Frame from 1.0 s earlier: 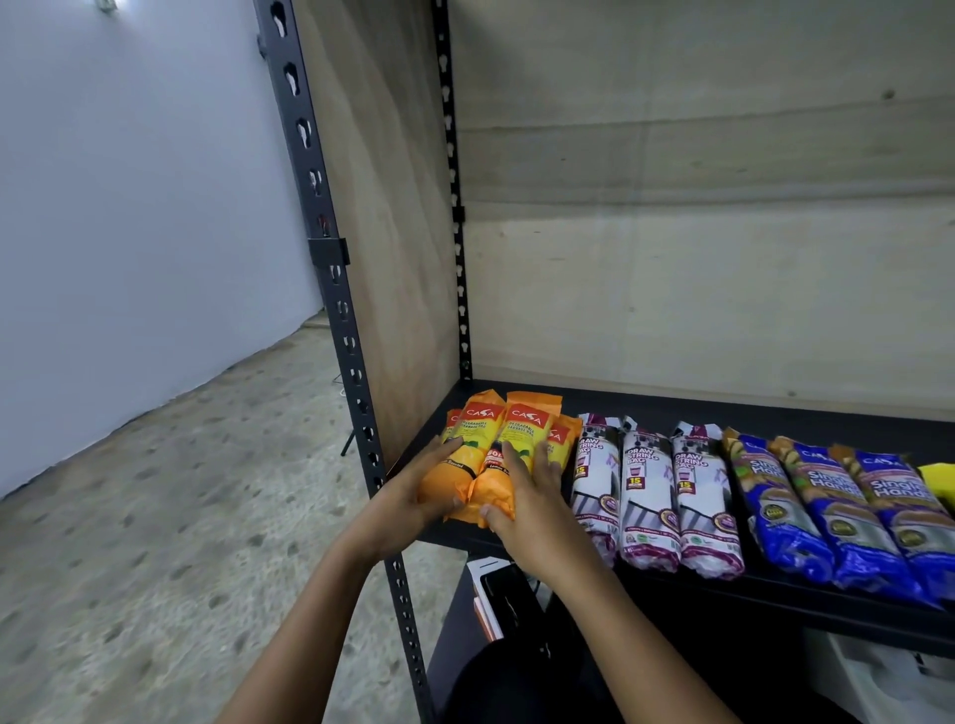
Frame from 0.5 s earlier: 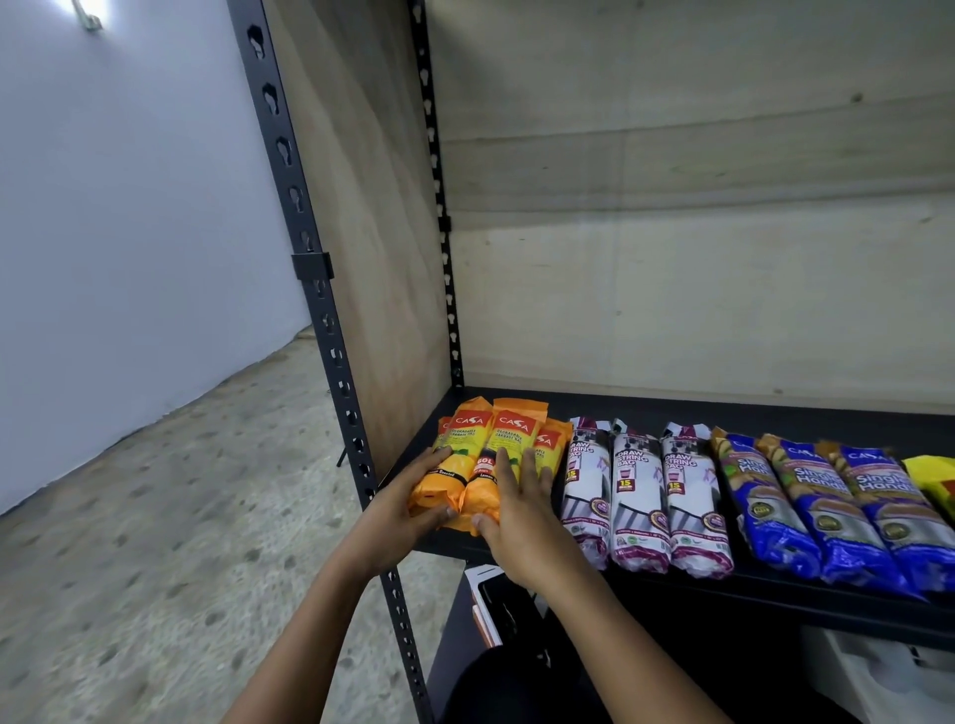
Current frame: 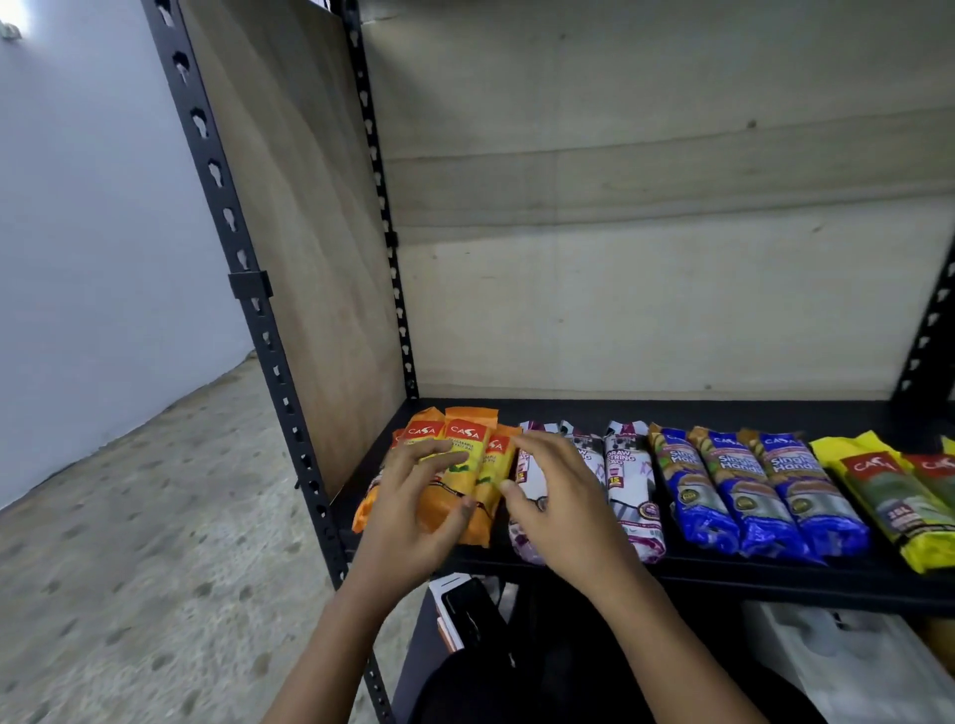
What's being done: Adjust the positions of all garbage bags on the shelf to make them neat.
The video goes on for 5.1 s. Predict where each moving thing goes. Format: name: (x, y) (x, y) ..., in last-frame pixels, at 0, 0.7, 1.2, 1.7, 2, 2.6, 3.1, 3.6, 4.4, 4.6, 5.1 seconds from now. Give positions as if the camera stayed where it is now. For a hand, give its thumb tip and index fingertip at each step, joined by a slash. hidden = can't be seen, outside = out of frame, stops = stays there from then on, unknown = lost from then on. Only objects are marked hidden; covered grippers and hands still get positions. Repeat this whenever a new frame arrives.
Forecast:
blue and gold garbage bag packs: (751, 493) (751, 493) (751, 493) (751, 493) (746, 491) (743, 491) (756, 490) (764, 490) (773, 491) stops
yellow garbage bag packs: (910, 497) (910, 497) (910, 497) (910, 497) (910, 497) (910, 497) (910, 497) (910, 497) outside outside outside
left hand: (474, 497)/(468, 455) (582, 561)/(582, 505) (568, 561)/(589, 498) (663, 553)/(660, 491) (766, 542)/(737, 463) (767, 536)/(750, 483) (786, 546)/(783, 493) (810, 536)/(787, 483) outside outside outside
right hand: (505, 480)/(511, 431) (636, 557)/(606, 490) (640, 550)/(612, 488) (733, 508)/(725, 468) (776, 552)/(784, 472) (777, 541)/(775, 482) (801, 551)/(808, 500) (847, 549)/(844, 494) outside outside outside

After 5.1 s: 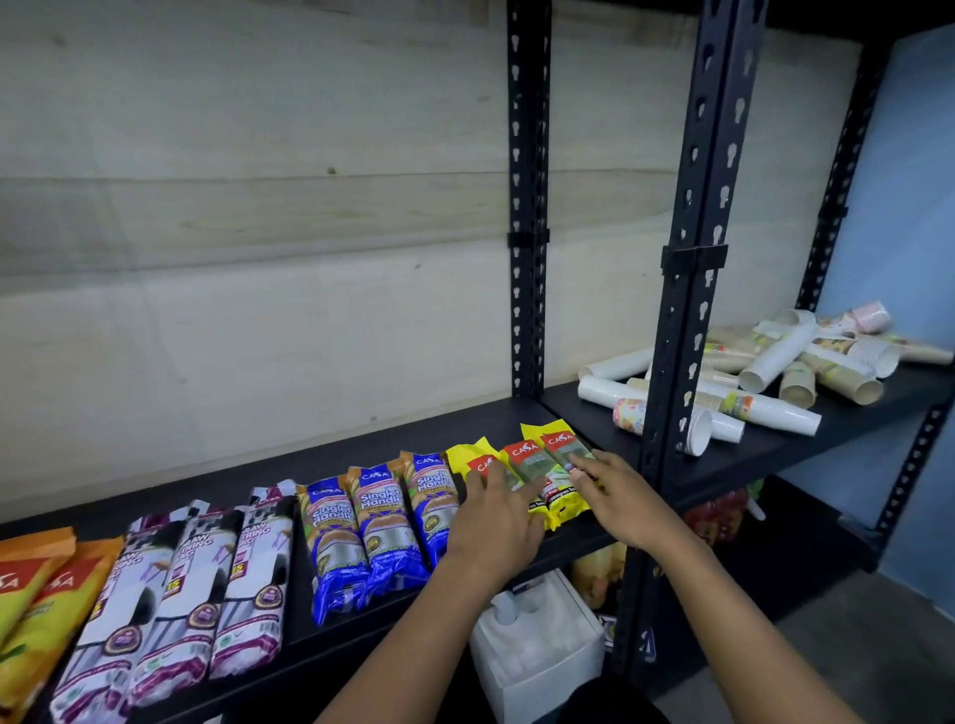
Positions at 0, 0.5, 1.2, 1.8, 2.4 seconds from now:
blue and gold garbage bag packs: (385, 528) (385, 528) (383, 534) (366, 539) (366, 539)
left hand: (541, 512)/(539, 468) (434, 529)/(422, 481) (393, 598)/(388, 520) (340, 604)/(322, 528) (159, 653)/(171, 604)
right hand: (573, 473)/(571, 457) (485, 486)/(481, 461) (399, 583)/(396, 519) (346, 568)/(355, 504) (152, 684)/(177, 591)

